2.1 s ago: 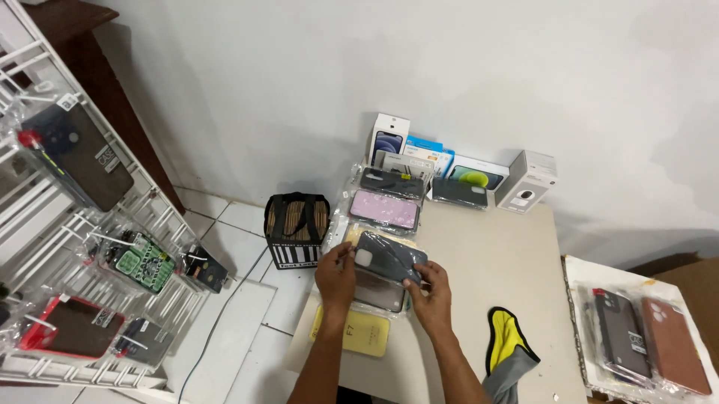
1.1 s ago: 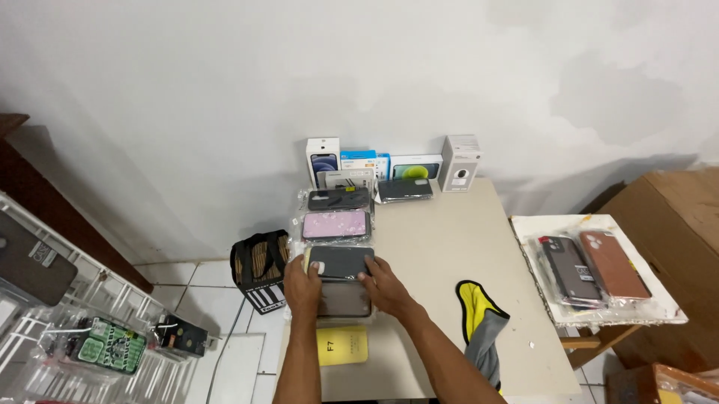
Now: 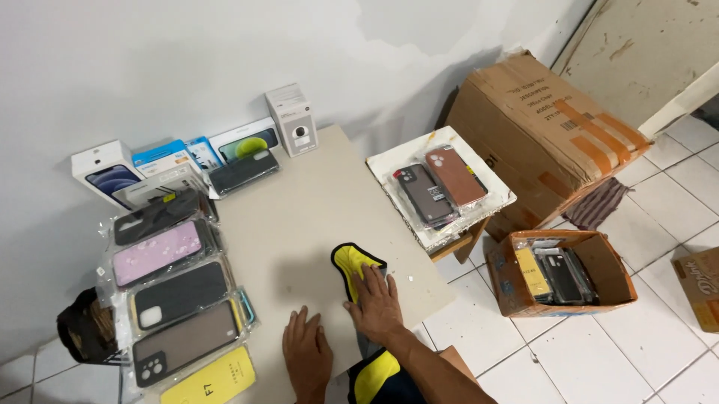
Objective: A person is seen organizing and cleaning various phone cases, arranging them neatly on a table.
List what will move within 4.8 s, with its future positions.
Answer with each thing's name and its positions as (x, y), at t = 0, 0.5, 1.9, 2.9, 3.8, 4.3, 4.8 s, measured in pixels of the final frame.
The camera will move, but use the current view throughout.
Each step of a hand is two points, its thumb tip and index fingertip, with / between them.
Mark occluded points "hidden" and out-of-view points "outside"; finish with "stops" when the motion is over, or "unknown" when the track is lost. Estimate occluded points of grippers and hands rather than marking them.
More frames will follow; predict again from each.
smoky translucent phone case in sleeve with red sticker: (425, 192) (425, 192) (418, 193) (398, 197) (303, 246) (305, 262) (295, 271)
left hand: (318, 329)/(319, 315) (317, 331)/(314, 319) (423, 212)/(411, 215) (395, 226)/(389, 224) (298, 271)/(304, 255) (290, 277)/(310, 275) (283, 287)/(298, 284)
right hand: (345, 303)/(353, 274) (345, 304)/(353, 271) (444, 201)/(448, 185) (444, 201)/(445, 185) (320, 283)/(319, 259) (323, 298)/(315, 291) (309, 313)/(310, 283)

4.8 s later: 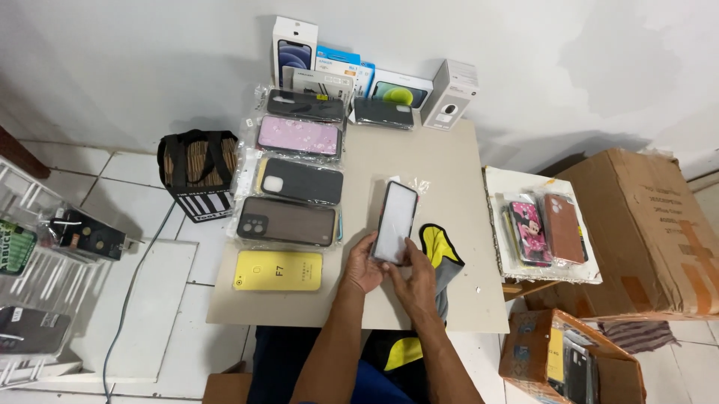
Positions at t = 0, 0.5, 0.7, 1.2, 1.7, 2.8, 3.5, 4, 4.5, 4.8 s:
smoky translucent phone case in sleeve with red sticker: (395, 222) (385, 219) (387, 219) (389, 221) (387, 221) (390, 244) (397, 255) (394, 239) (386, 220) (393, 222)
left hand: (381, 229)/(390, 234) (376, 224)/(388, 227) (373, 226)/(383, 226) (370, 229)/(385, 233) (375, 224)/(389, 226) (375, 223)/(402, 228) (377, 200)/(387, 199) (378, 216)/(396, 226) (371, 220)/(389, 227) (356, 218)/(366, 224)
right hand: (387, 264)/(405, 241) (376, 274)/(368, 270) (392, 272)/(382, 261) (383, 262)/(380, 260) (394, 257)/(389, 258) (394, 284)/(389, 280) (404, 299)/(401, 295) (399, 275)/(396, 269) (397, 262)/(399, 246) (412, 247)/(411, 245)

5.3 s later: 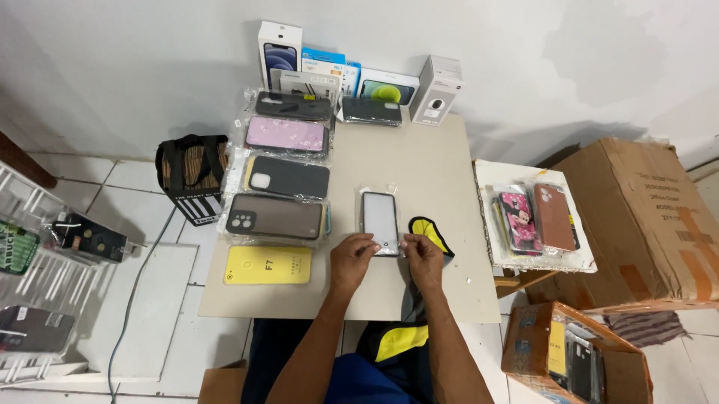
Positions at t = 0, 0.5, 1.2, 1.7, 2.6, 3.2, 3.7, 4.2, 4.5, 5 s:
smoky translucent phone case in sleeve with red sticker: (380, 222) (379, 221) (408, 200) (382, 224) (378, 227) (372, 233) (379, 224) (378, 230) (377, 227) (378, 221)
yellow and gray cleaning cloth: (416, 292) (416, 292) (416, 292) (416, 292) (434, 260) (416, 244) (404, 273) (414, 248) (409, 250) (396, 285)
left hand: (378, 244)/(376, 244) (373, 242)/(342, 227) (381, 230)/(362, 209) (377, 270)/(368, 247) (368, 258)/(372, 252) (366, 259)/(364, 255) (364, 263)/(355, 240) (370, 263)/(351, 234) stops
right hand: (404, 242)/(405, 237) (409, 240)/(420, 230) (441, 210)/(440, 205) (403, 198)/(399, 198) (420, 217)/(418, 208) (371, 222)/(382, 199) (367, 253)/(362, 230) (379, 213)/(390, 193) (373, 229)/(380, 207) (359, 260)/(352, 251)

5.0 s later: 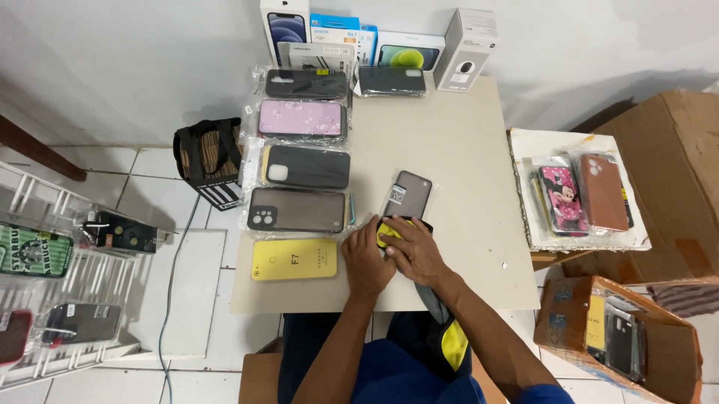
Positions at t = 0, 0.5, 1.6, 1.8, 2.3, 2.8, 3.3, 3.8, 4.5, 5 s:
smoky translucent phone case in sleeve with red sticker: (404, 205) (405, 208) (402, 210) (403, 210) (401, 211) (401, 208) (398, 216) (403, 208) (406, 211) (427, 158)
yellow and gray cleaning cloth: (435, 303) (440, 324) (429, 288) (422, 300) (412, 333) (405, 277) (413, 251) (413, 296) (453, 257) (453, 257)
left hand: (393, 249)/(377, 217) (372, 251)/(377, 226) (401, 250)/(380, 225) (401, 251)/(379, 225) (397, 249)/(383, 230) (392, 253)/(372, 219) (397, 250)/(371, 217) (397, 253)/(377, 222) (397, 251)/(380, 221) (404, 246)/(372, 215)
right hand: (386, 248)/(378, 239) (389, 260)/(385, 258) (425, 215)/(425, 211) (419, 230)/(419, 225) (407, 284)/(398, 276) (386, 234)/(386, 208) (394, 201)/(402, 174) (404, 238)/(388, 232) (418, 188)/(417, 177) (450, 170)/(456, 160)

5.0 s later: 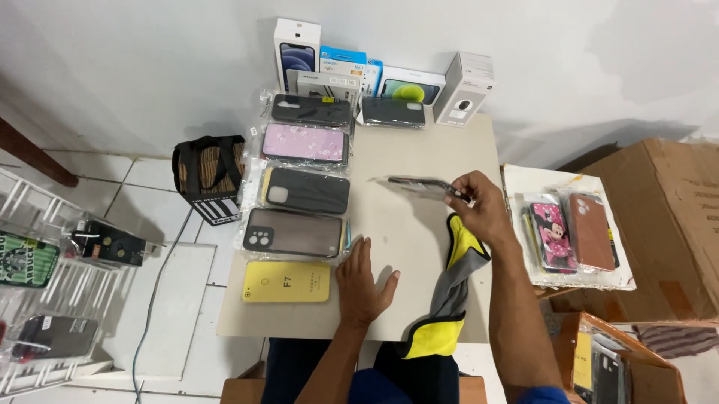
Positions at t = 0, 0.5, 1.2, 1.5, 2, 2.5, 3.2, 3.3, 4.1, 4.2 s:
smoky translucent phone case in sleeve with red sticker: (425, 187) (400, 230) (400, 223) (402, 221) (398, 233) (402, 228) (406, 221) (409, 217) (417, 242) (416, 240)
yellow and gray cleaning cloth: (452, 287) (452, 287) (429, 316) (430, 300) (427, 273) (447, 272) (463, 253) stops
left hand: (398, 274)/(368, 240) (397, 277)/(390, 255) (414, 293)/(406, 264) (410, 290)/(409, 263) (410, 288)/(407, 262) (411, 289)/(408, 262) (392, 259)/(404, 257) (398, 254)/(406, 252) (411, 244)/(412, 248) (403, 244)/(406, 244)
right hand: (446, 201)/(453, 192) (396, 272)/(398, 259) (408, 260)/(400, 254) (388, 252)/(380, 246) (389, 224)/(382, 204) (462, 217)/(469, 202) (451, 247)/(466, 230) (447, 248)/(476, 227) (450, 284)/(447, 252) (453, 274)/(476, 248)

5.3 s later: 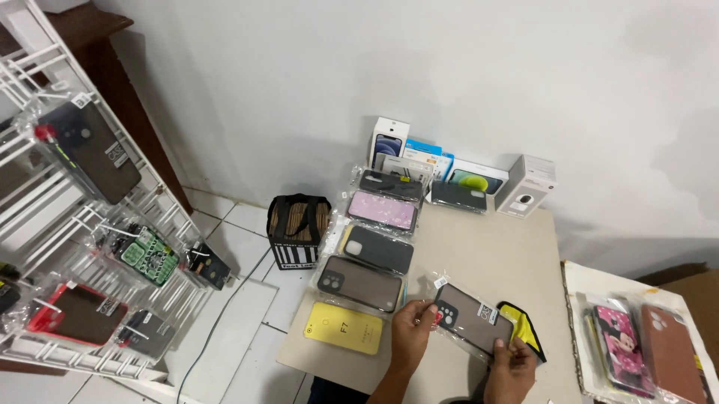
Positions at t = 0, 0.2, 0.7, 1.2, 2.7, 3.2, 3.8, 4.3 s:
smoky translucent phone case in sleeve with red sticker: (472, 320) (462, 309) (391, 234) (373, 229) (388, 182) stops
left hand: (433, 307)/(436, 304) (429, 303)/(427, 296) (357, 232)/(349, 230) (338, 230)/(333, 228) (365, 188)/(354, 173) (370, 192)/(349, 169) (463, 266)/(469, 248) (437, 341)/(442, 334)
right hand: (501, 340)/(517, 338) (491, 331)/(493, 328) (418, 256)/(422, 244) (396, 253)/(402, 238) (412, 197)/(419, 199) (430, 237)/(432, 233) (413, 303)/(415, 281) (442, 334)/(446, 315)

